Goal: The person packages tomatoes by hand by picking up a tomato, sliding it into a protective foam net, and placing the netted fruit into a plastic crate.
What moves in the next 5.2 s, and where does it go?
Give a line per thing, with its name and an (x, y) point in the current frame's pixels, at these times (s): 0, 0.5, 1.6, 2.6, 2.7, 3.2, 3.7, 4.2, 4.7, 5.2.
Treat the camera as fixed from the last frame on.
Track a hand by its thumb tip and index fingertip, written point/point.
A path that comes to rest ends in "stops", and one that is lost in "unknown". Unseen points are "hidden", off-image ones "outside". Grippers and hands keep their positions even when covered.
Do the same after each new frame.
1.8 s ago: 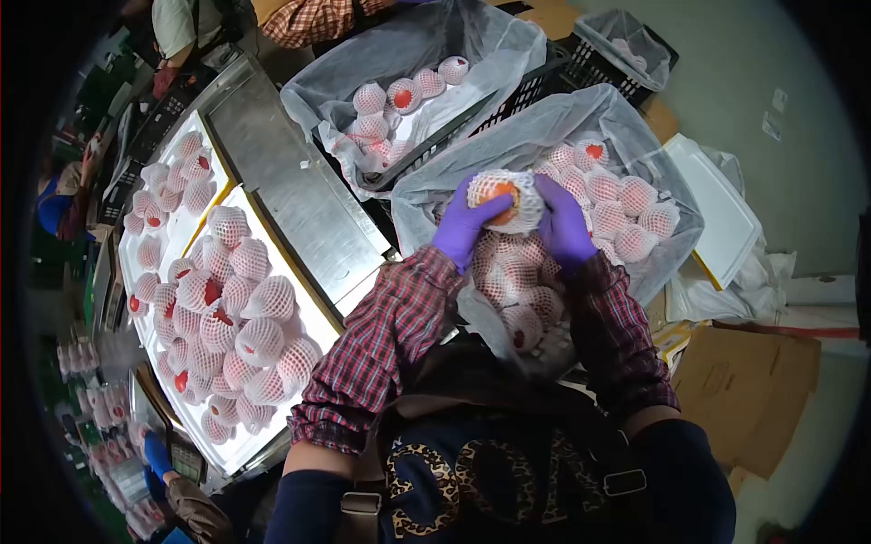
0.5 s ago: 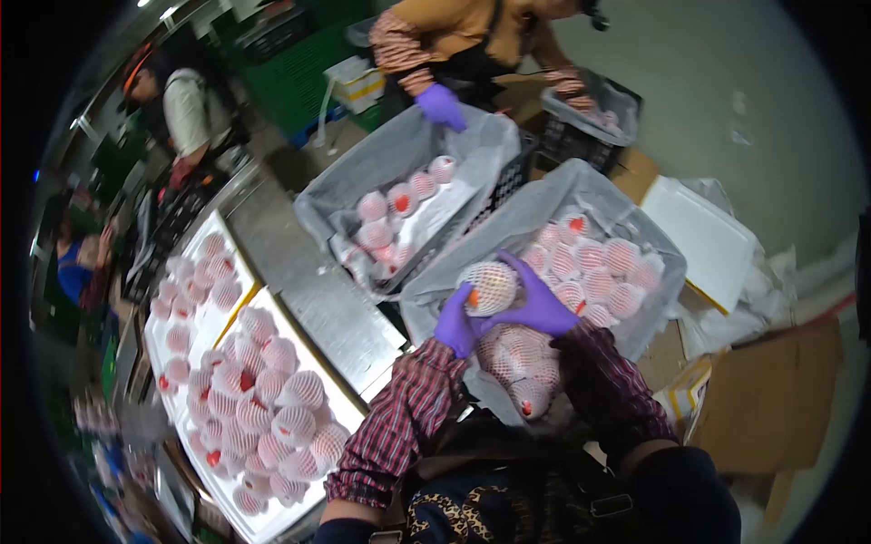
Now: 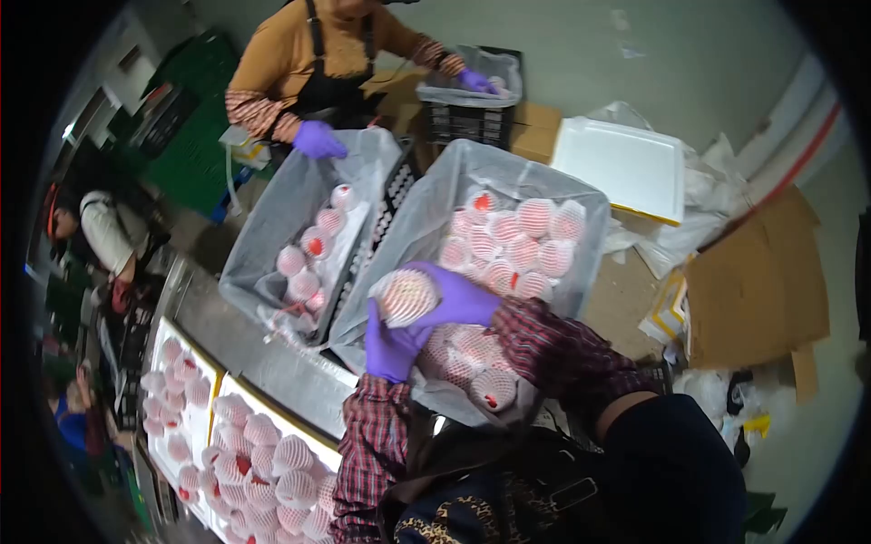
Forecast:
orange-red tomato in white foam net: (404, 296) (371, 160) (301, 209) hidden hidden hidden hidden hidden hidden hidden
left hand: (373, 299)/(407, 289) (379, 302)/(404, 294) (198, 492)/(258, 465) outside outside outside outside outside outside (369, 325)/(387, 313)
right hand: (417, 326)/(407, 268) (367, 184)/(384, 145) (299, 227)/(310, 192) (320, 247)/(311, 241) (324, 250)/(316, 248) (319, 269)/(325, 260) (325, 276)/(327, 261) (327, 276)/(329, 263) (324, 276)/(318, 266) (410, 303)/(390, 278)

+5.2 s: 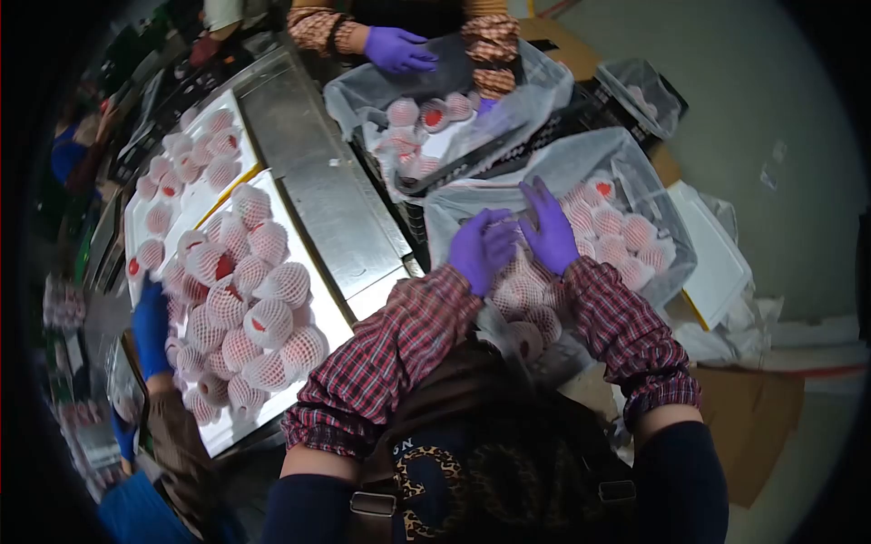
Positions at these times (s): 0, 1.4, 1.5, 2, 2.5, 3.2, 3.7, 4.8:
red tomato: hidden (533, 220) (536, 227) (538, 213) (546, 212) (537, 231) (658, 127) hidden
white foam net: hidden (560, 226) (564, 232) (511, 233) (520, 196) (555, 226) (659, 125) hidden
left hand: (486, 210)/(507, 213) (526, 212)/(530, 208) (527, 209)/(541, 211) (510, 200)/(526, 202) (552, 239)/(534, 204) (534, 226)/(525, 210) (519, 208)/(527, 210) (523, 201)/(518, 194)
right hand: (525, 219)/(526, 187) (568, 222)/(559, 205) (555, 228)/(552, 208) (539, 231)/(550, 196) (577, 205)/(547, 221) (558, 220)/(559, 207) (664, 131)/(655, 124) (553, 197)/(564, 178)

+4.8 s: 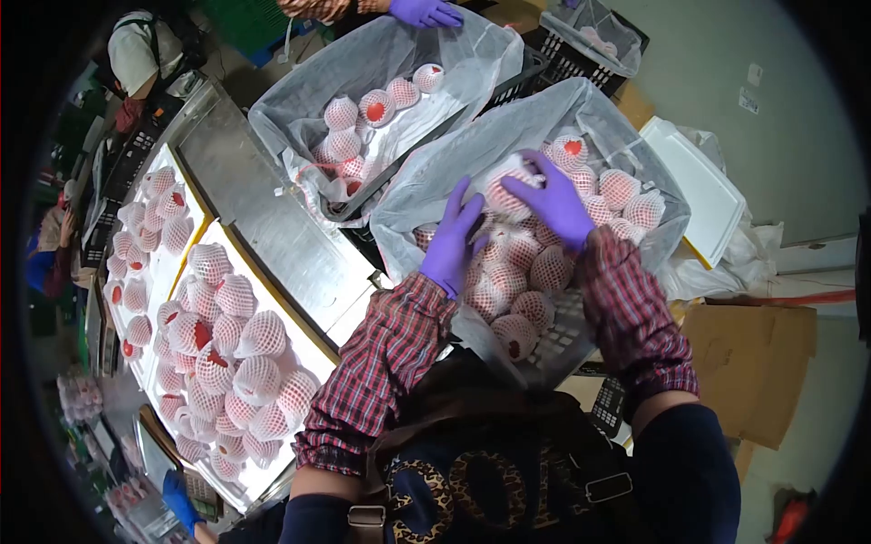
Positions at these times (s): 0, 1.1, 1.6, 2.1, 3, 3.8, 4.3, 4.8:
red tomato: (509, 190) (476, 197) (498, 178) (477, 196) (160, 276) stops
white foam net: (509, 188) (470, 230) (447, 190) (494, 229) (160, 276) stops
red tomato: hidden hidden hidden hidden hidden (541, 180) (528, 192) (489, 209)
white foam net: hidden hidden hidden hidden hidden (551, 176) (519, 192) (505, 176)
left hand: (475, 200)/(471, 187) (445, 194)/(467, 195) (477, 207)/(468, 196) (450, 200)/(491, 189) (156, 251)/(154, 255) (491, 192)/(480, 188) (481, 182)/(482, 182) (476, 197)/(491, 185)
right hand: (511, 185)/(520, 156) (500, 209)/(501, 168) (532, 171)/(491, 181) (518, 207)/(515, 198) (575, 188)/(581, 162) (557, 188)/(564, 168) (525, 197)/(531, 160) (523, 186)/(517, 165)

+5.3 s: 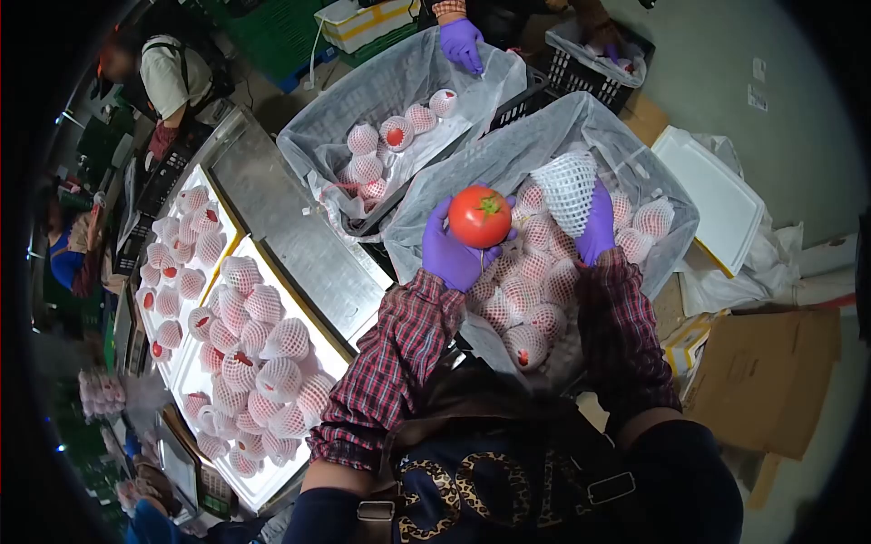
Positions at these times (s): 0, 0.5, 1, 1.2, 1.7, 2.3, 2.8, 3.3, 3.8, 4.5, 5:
red tomato: (479, 216) (486, 208) (484, 209) (487, 216) (487, 215) (547, 243) (247, 246) (197, 349) stops
white foam net: (568, 189) (553, 190) (558, 188) (564, 186) (507, 213) (548, 233) (247, 246) (197, 349) stops
white foam net: hidden hidden hidden hidden hidden hidden hidden hidden (503, 205) (500, 213) (503, 241)
left hand: (447, 199)/(484, 185) (450, 196)/(486, 193) (450, 195)/(487, 199) (459, 201)/(483, 203) (508, 224)/(481, 189) (508, 239)/(532, 220) (252, 275)/(246, 268) (206, 340)/(198, 345) (504, 226)/(483, 188) (493, 218)/(490, 202) (466, 204)/(494, 209)
right hand: (590, 174)/(569, 163) (572, 184)/(566, 167) (579, 182)/(577, 163) (577, 187)/(585, 167) (523, 214)/(514, 188) (544, 201)/(542, 185) (518, 210)/(513, 206) (534, 241)/(532, 209) (517, 205)/(525, 192) (536, 195)/(526, 195) (529, 210)/(528, 184)

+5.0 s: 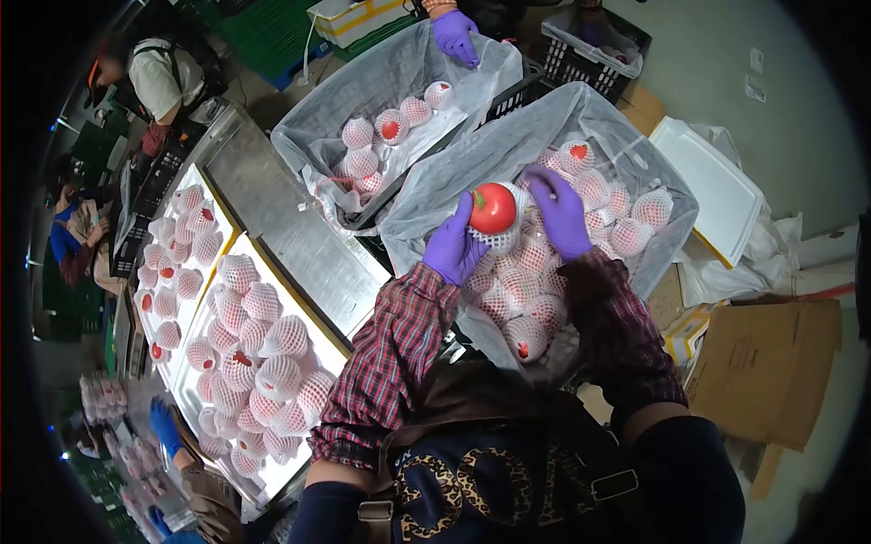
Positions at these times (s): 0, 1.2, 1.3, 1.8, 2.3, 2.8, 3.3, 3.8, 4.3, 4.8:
red tomato: (491, 208) (498, 201) (503, 200) (494, 208) (454, 214) (184, 351) (193, 362) hidden hidden hidden
white foam net: (501, 233) (486, 239) (484, 236) (501, 236) (456, 209) (184, 351) (193, 362) hidden hidden hidden
red tomato: hidden hidden hidden hidden hidden hidden (472, 191) (477, 214) (475, 206) (517, 197)
white foam net: hidden hidden hidden hidden hidden hidden (477, 197) (477, 204) (498, 228) (469, 202)
left hand: (463, 195)/(491, 200) (468, 198)/(490, 204) (467, 202)/(481, 206) (475, 201)/(498, 197) (473, 219)/(446, 188) (203, 347)/(181, 330) (366, 223)/(387, 217) (478, 215)/(462, 192) (441, 194)/(480, 198) (472, 207)/(460, 194)
right hand: (527, 201)/(525, 175) (498, 218)/(503, 178) (503, 210)/(508, 178) (514, 219)/(506, 197) (513, 206)/(510, 204) (592, 180)/(601, 161) (476, 222)/(492, 167) (500, 204)/(501, 185) (513, 193)/(509, 175) (545, 169)/(503, 191)

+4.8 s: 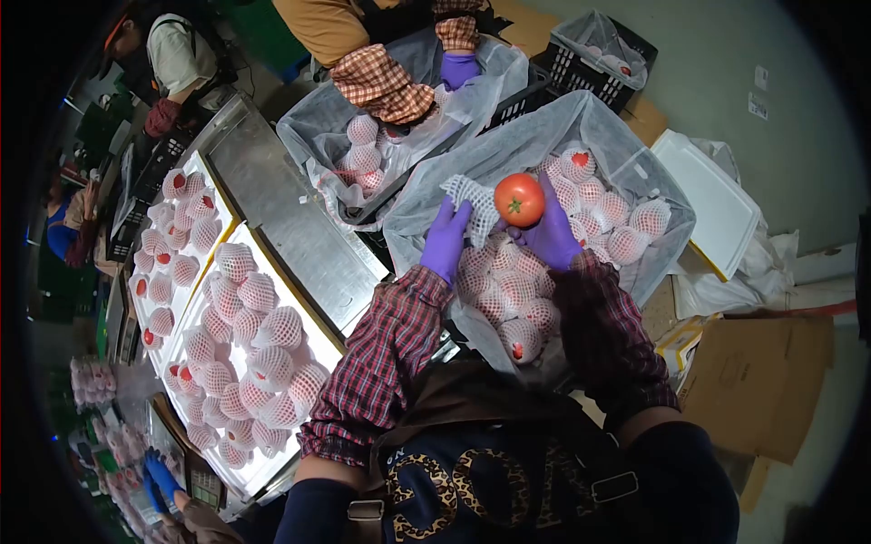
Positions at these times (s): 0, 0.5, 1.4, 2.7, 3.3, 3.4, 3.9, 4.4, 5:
red tomato: (519, 200) (482, 207) (367, 227) hidden hidden hidden hidden hidden hidden
white foam net: (471, 203) (495, 231) (372, 222) hidden hidden hidden hidden hidden hidden
red tomato: hidden hidden hidden (496, 229) (492, 222) (491, 217) (500, 215) (495, 220) (508, 206)
white foam net: hidden hidden hidden (490, 221) (491, 255) (483, 250) (466, 207) (481, 243) (467, 207)
left hand: (474, 208)/(462, 194) (462, 198)/(481, 196) (362, 240)/(345, 203) (490, 217)/(477, 195) (460, 204)/(492, 206) (459, 200)/(489, 206) (504, 234)/(488, 215) (477, 211)/(492, 208) (485, 222)/(483, 207)
right hand: (547, 174)/(505, 193) (519, 192)/(510, 191) (528, 208)/(531, 194) (512, 203)/(513, 196) (515, 212)/(513, 192) (513, 213)/(513, 176) (532, 190)/(509, 194) (523, 197)/(512, 192) (498, 213)/(513, 181)

